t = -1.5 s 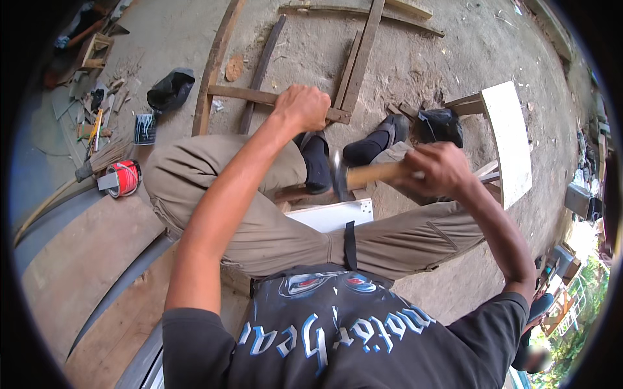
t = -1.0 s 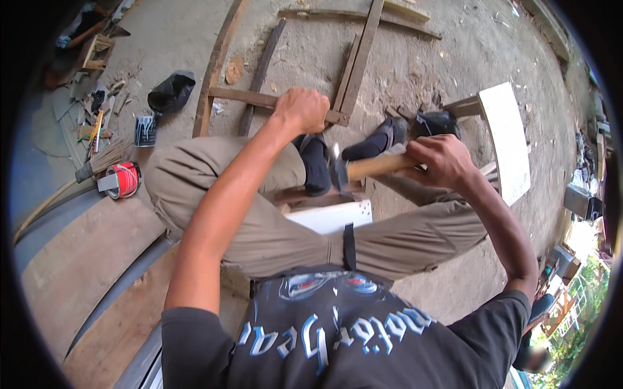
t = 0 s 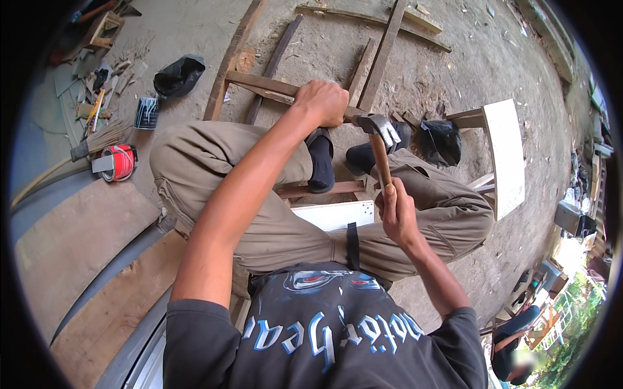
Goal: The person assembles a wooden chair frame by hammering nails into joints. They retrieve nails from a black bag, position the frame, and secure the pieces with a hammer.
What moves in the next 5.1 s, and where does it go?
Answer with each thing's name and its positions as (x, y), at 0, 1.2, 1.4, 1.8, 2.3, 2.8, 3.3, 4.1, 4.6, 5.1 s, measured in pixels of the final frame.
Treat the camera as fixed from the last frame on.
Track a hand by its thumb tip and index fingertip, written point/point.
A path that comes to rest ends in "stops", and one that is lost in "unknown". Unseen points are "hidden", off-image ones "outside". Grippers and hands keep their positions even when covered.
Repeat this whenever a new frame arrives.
claw hammer with wooden handle: (381, 156) (424, 178) (404, 138) (432, 161) (378, 146) (392, 150) (389, 140) (390, 141) (404, 129) (389, 133)
right hand: (390, 184)/(382, 186) (382, 191)/(381, 181) (389, 174)/(388, 175) (393, 193)/(388, 185) (377, 181)/(376, 184) (382, 180)/(381, 186) (381, 175)/(383, 181) (379, 170)/(382, 178) (386, 169)/(385, 176) (383, 161)/(383, 170)

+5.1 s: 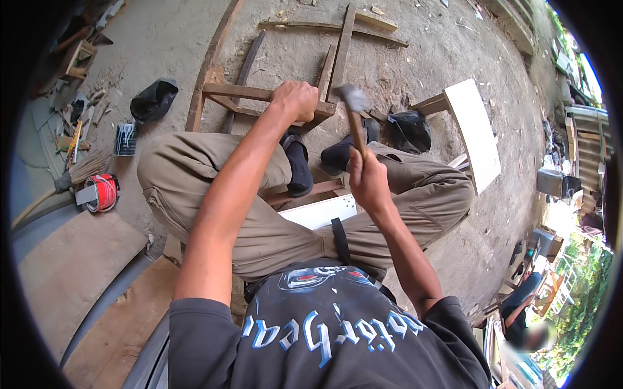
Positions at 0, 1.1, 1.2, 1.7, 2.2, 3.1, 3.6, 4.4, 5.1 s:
claw hammer with wooden handle: (355, 124) (374, 70) (356, 61) (353, 54) (351, 58) (351, 81) (369, 116) (356, 117) (354, 119)
wooden chair frame: (270, 83) (283, 74) (276, 76) (271, 78) (269, 79) (271, 83) (275, 80) (280, 82) (253, 85)
left hand: (303, 105)/(303, 103) (299, 118)/(294, 109) (296, 119)/(290, 111) (289, 121)/(287, 112) (287, 117)/(289, 111) (303, 117)/(312, 101) (330, 82)/(312, 74) (338, 78)/(320, 76) (202, 100)/(177, 88)
right hand: (354, 150)/(356, 160) (353, 70)/(347, 77) (343, 59)/(334, 65) (334, 52)/(321, 61) (334, 54)/(321, 64) (340, 82)/(331, 87) (359, 116)/(359, 132) (348, 121)/(350, 129) (303, 130)/(308, 108)

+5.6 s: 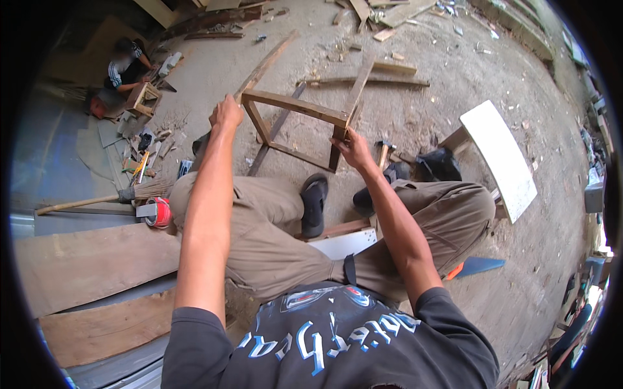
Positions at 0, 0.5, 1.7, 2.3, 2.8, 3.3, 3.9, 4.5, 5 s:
wooden chair frame: (297, 107) (268, 112) (304, 119) (297, 106) (297, 110) (296, 110) (296, 115) (295, 111) (299, 111)
left hand: (236, 107)/(229, 101) (246, 43)/(242, 35) (232, 159)/(257, 150) (241, 146)/(261, 149) (238, 150)/(254, 146) (256, 151)/(260, 153) (252, 153)/(255, 152) (254, 150)/(256, 148) (253, 148)/(256, 146)
right hand: (331, 141)/(336, 130) (304, 140)/(306, 143) (358, 156)/(362, 161) (358, 140)/(364, 136) (359, 147)/(364, 144) (362, 150)/(367, 146) (358, 151)/(364, 146) (360, 109)/(359, 118) (359, 114)/(358, 123)

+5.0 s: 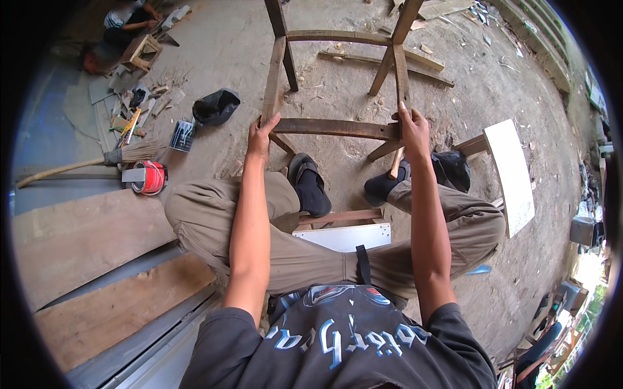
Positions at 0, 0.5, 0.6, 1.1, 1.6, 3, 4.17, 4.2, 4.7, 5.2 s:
black plastic nail bag: (451, 170) (451, 170) (451, 170) (451, 170) (451, 170) (451, 170) (427, 174) (427, 174) (426, 175) (415, 175)
left hand: (276, 115)/(278, 114) (273, 117)/(275, 118) (270, 117)/(274, 119) (270, 119)/(275, 120) (257, 93)/(253, 96) (363, 137)/(362, 112) (430, 164)/(420, 155) (436, 166)/(423, 153) (438, 159)/(436, 154) (413, 174)/(412, 166)
right hand: (401, 104)/(395, 112) (397, 103)/(393, 110) (395, 105)/(391, 111) (396, 103)/(392, 112) (396, 104)/(392, 114) (436, 131)/(430, 137) (443, 162)/(433, 169) (447, 165)/(437, 170) (434, 165)/(429, 156) (434, 179)/(440, 170)

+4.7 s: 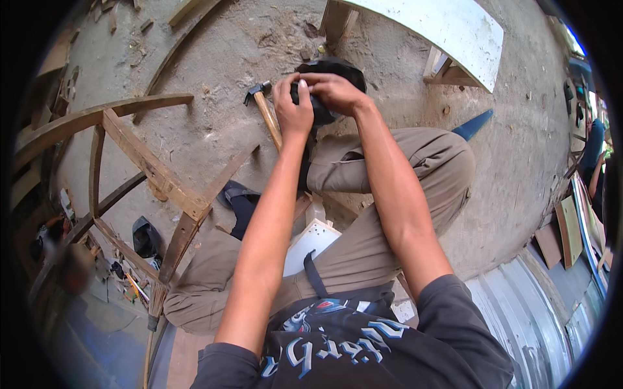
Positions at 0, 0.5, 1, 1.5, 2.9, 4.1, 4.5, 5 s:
left hand: (307, 83)/(301, 76) (308, 112)/(299, 105) (309, 104)/(303, 83) (315, 111)/(322, 87) (306, 95)/(316, 66) (311, 89)/(294, 72) (299, 98)/(287, 81) (296, 101)/(285, 86)
right hand: (313, 88)/(300, 82) (337, 87)/(337, 69) (346, 84)/(345, 73) (355, 83)/(356, 72) (351, 75)/(350, 64) (333, 84)/(336, 80) (332, 88)/(336, 86) (326, 97)/(332, 92)

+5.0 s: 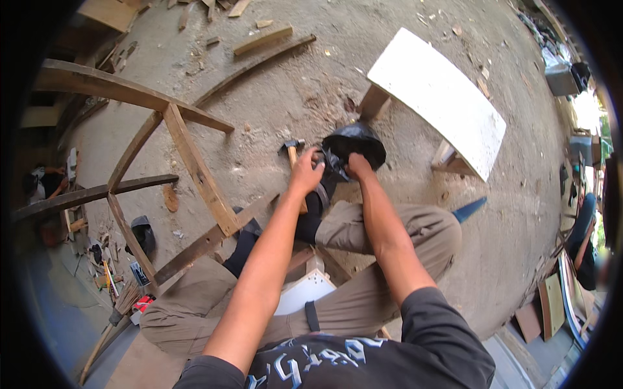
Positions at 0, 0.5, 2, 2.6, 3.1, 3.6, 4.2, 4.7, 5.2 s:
wooden chair frame: (165, 185) (165, 185) (177, 187) (162, 205) (166, 193) (179, 202) (174, 202) stops
left hand: (323, 164)/(316, 148) (324, 166)/(318, 151) (210, 213)/(210, 217) (161, 259)/(157, 253) (152, 258)/(168, 259) (150, 247)/(161, 241) (150, 251)/(165, 244) (201, 197)/(199, 199) (203, 187)/(203, 190)
right hand: (344, 167)/(350, 163) (350, 152)/(349, 155) (250, 186)/(254, 184) (208, 242)/(186, 213) (209, 245)/(212, 224) (201, 239)/(201, 213) (228, 274)/(229, 272) (230, 217)/(239, 214) (244, 227)/(252, 223)

